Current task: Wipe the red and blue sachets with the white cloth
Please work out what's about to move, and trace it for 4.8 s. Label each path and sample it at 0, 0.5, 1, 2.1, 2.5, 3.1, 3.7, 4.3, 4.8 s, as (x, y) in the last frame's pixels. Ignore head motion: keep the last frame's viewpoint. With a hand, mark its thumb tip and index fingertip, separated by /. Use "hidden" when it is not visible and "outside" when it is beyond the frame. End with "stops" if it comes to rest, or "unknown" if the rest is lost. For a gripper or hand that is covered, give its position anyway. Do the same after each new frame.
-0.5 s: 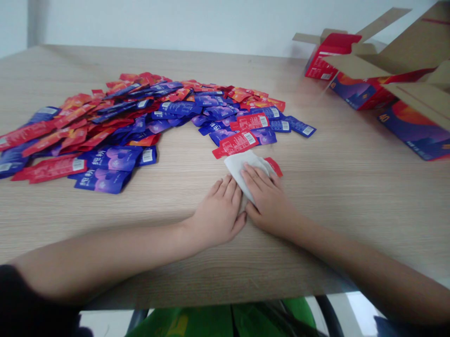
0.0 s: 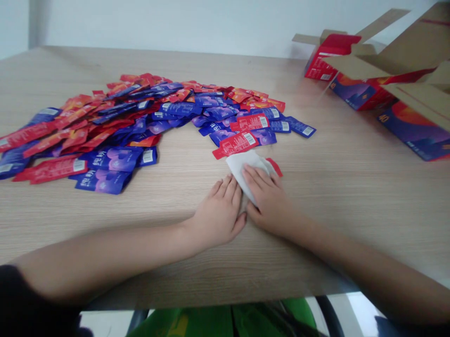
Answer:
white cloth: (247, 168) (245, 170) (246, 170) (269, 158) (273, 157) (269, 159) (248, 168) (261, 162) (269, 158)
red sachet: (274, 167) (272, 167) (272, 168) (256, 174) (258, 173) (266, 169) (274, 166) (250, 176) (257, 174)
right hand: (251, 199)/(243, 172) (251, 201)/(242, 174) (253, 200)/(243, 174) (265, 181)/(267, 158) (269, 179)/(271, 157) (264, 182)/(266, 159) (252, 195)/(244, 171) (261, 185)/(259, 161) (265, 181)/(265, 158)

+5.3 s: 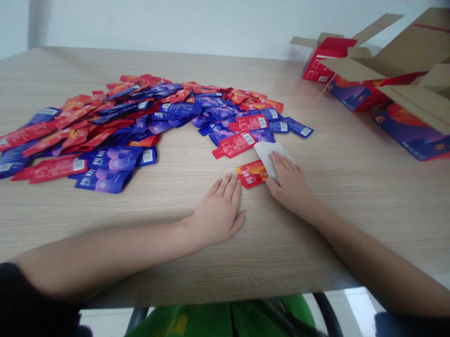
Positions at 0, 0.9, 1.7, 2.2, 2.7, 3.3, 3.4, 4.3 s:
white cloth: (271, 156) (266, 158) (246, 168) (252, 165) (258, 162) (266, 158) (255, 163) (265, 160)
red sachet: (257, 172) (255, 174) (272, 164) (244, 180) (248, 176) (243, 178) (243, 178) (252, 175)
right hand: (268, 177)/(269, 156) (263, 179)/(265, 157) (250, 193)/(246, 167) (254, 187)/(252, 164) (257, 183)/(257, 161) (263, 178)/(264, 156) (252, 188)/(249, 165) (259, 181)/(261, 159)

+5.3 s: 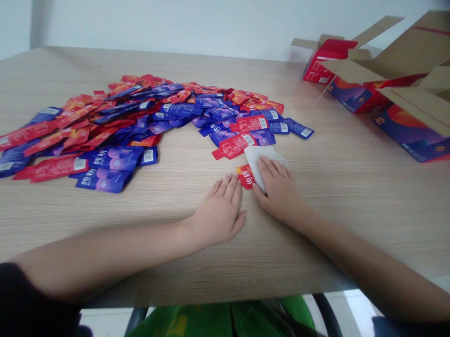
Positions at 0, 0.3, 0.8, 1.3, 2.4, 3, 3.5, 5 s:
white cloth: (262, 162) (267, 158) (270, 157) (266, 159) (262, 162) (246, 169) (248, 169) (265, 159)
red sachet: (247, 176) (255, 174) (257, 173) (255, 174) (248, 176) (273, 167) (274, 167) (254, 175)
right hand: (255, 185)/(257, 162) (262, 179)/(265, 158) (265, 176)/(268, 156) (263, 179)/(264, 158) (255, 183)/(257, 162) (247, 195)/(244, 170) (249, 194)/(247, 169) (261, 180)/(264, 159)

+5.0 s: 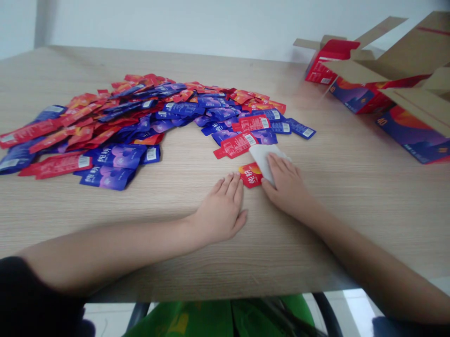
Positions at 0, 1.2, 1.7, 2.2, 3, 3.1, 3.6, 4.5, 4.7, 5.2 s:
white cloth: (267, 159) (262, 162) (260, 164) (258, 165) (271, 157) (265, 162) (257, 164) (268, 158) (247, 169) (250, 168)
red sachet: (255, 174) (248, 176) (246, 177) (244, 178) (258, 173) (250, 175) (245, 177) (255, 174) (274, 167) (275, 167)
right hand: (263, 179)/(266, 158) (257, 186)/(257, 163) (255, 190)/(254, 165) (253, 192)/(253, 166) (264, 179)/(270, 157) (257, 186)/(261, 161) (253, 188)/(254, 164) (264, 179)/(266, 158) (249, 195)/(244, 169) (251, 193)/(248, 169)

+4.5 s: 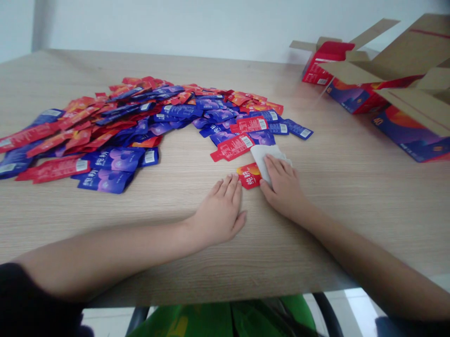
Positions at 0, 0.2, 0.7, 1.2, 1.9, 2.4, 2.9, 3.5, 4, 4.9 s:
white cloth: (266, 159) (246, 170) (249, 169) (254, 165) (270, 160) (274, 156) (269, 158) (245, 173) (250, 168) (253, 167)
red sachet: (254, 175) (272, 168) (274, 167) (244, 179) (249, 175) (255, 177) (257, 177) (268, 166) (246, 185) (248, 185)
left hand: (244, 213)/(241, 184) (245, 213)/(242, 186) (245, 213)/(241, 186) (245, 213)/(242, 184) (245, 184)/(236, 168) (242, 179)/(245, 179) (248, 203)/(254, 188) (243, 209)/(240, 189) (243, 211)/(241, 188) (249, 213)/(241, 186)
right hand: (263, 180)/(264, 159) (248, 196)/(243, 171) (250, 194)/(246, 170) (255, 189)/(251, 165) (278, 179)/(264, 164) (285, 173)/(274, 159) (282, 175)/(273, 158) (255, 196)/(242, 177) (264, 191)/(248, 172) (265, 190)/(249, 171)

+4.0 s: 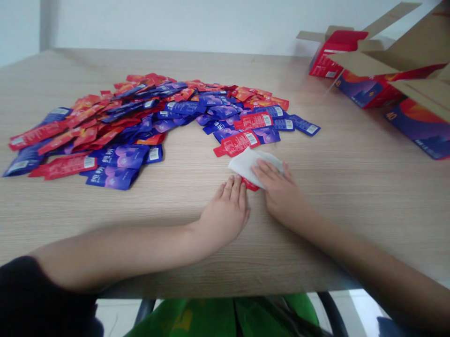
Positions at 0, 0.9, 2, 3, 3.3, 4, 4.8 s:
white cloth: (254, 166) (257, 164) (266, 160) (254, 167) (252, 170) (268, 160) (254, 165)
red sachet: (250, 183) (251, 182) (254, 176) (274, 159) (275, 163) (255, 176) (275, 161)
right hand: (268, 189)/(251, 170) (268, 188)/(252, 168) (272, 183)/(258, 163) (265, 194)/(249, 172) (264, 195)/(248, 174) (275, 182)/(262, 165) (260, 190)/(249, 169)

